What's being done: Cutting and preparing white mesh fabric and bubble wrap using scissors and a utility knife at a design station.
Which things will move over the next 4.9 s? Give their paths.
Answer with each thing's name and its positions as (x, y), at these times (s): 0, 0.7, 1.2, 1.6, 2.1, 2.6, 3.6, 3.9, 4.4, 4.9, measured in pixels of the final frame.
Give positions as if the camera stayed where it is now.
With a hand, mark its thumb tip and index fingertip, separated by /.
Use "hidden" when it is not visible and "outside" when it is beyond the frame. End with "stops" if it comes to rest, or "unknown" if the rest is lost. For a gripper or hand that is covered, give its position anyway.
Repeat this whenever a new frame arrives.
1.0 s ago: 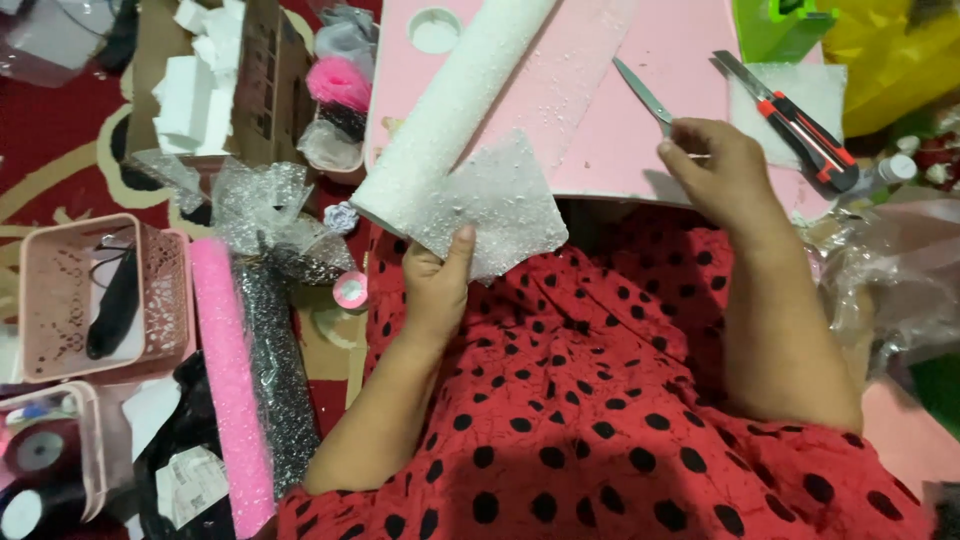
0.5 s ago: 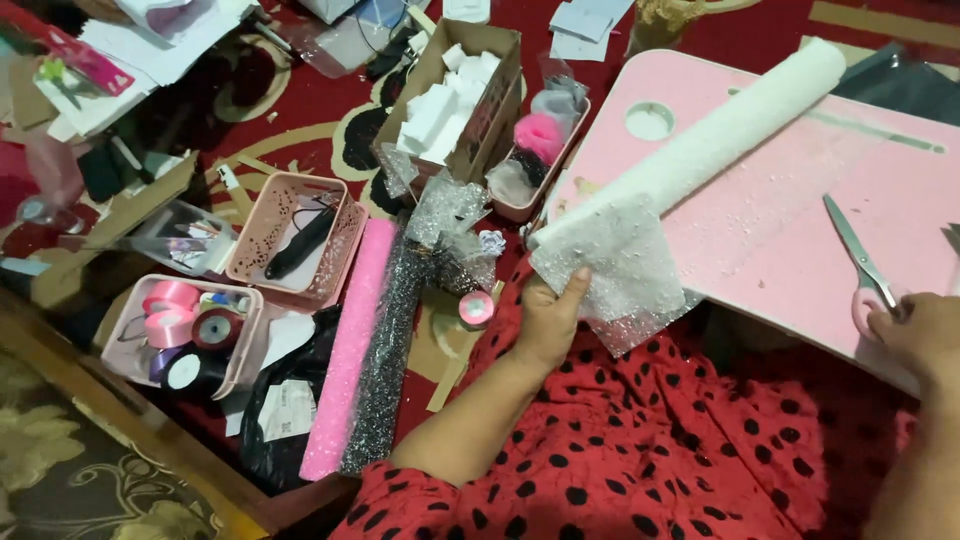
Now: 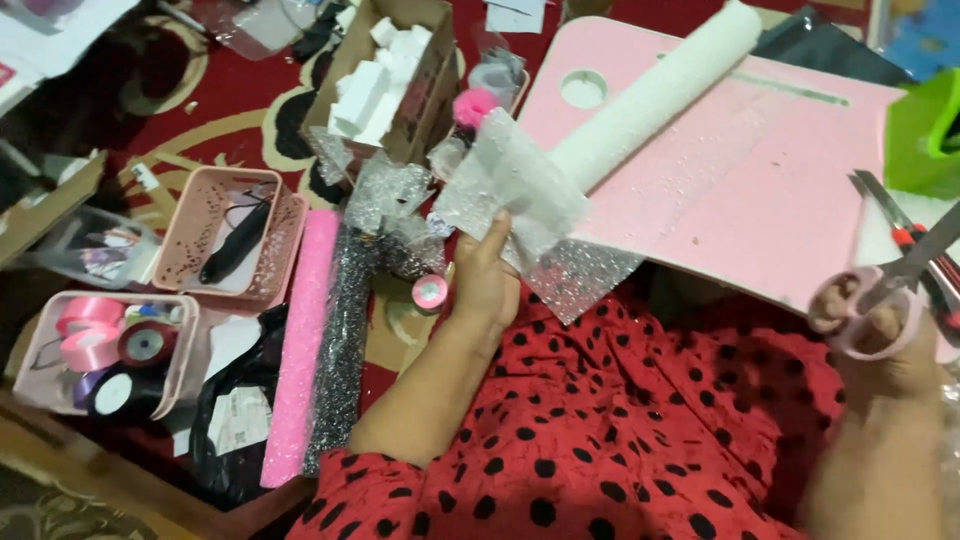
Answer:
pink-handled scissors: (905, 272) (760, 334) (808, 328) (819, 339) (785, 342) (778, 340) (774, 335) (869, 255) (888, 202) (956, 215)
white mesh fabric square: (510, 189) (556, 187) (601, 212) (613, 229) (618, 231) (624, 252) (627, 271) (619, 267) (720, 230) (893, 188)
red and black utility knife: (918, 252) (918, 252) (918, 252) (918, 252) (918, 252) (918, 252) (918, 252) (918, 252) (918, 252) (939, 261)
left hand: (503, 213)/(499, 233) (550, 221)/(547, 225) (573, 240)/(554, 276) (587, 246)/(567, 293) (589, 238)/(595, 265) (589, 275)/(578, 318) (584, 293)/(590, 311) (595, 272)/(601, 270) (674, 250)/(674, 233) (911, 190)/(831, 164)
right hand: (901, 299)/(845, 289) (757, 374)/(655, 367) (705, 368)/(656, 369) (735, 381)/(652, 379) (769, 400)/(656, 383) (746, 401)/(661, 385) (729, 383)/(660, 376) (743, 280)/(742, 299) (794, 250)/(808, 238) (927, 281)/outside

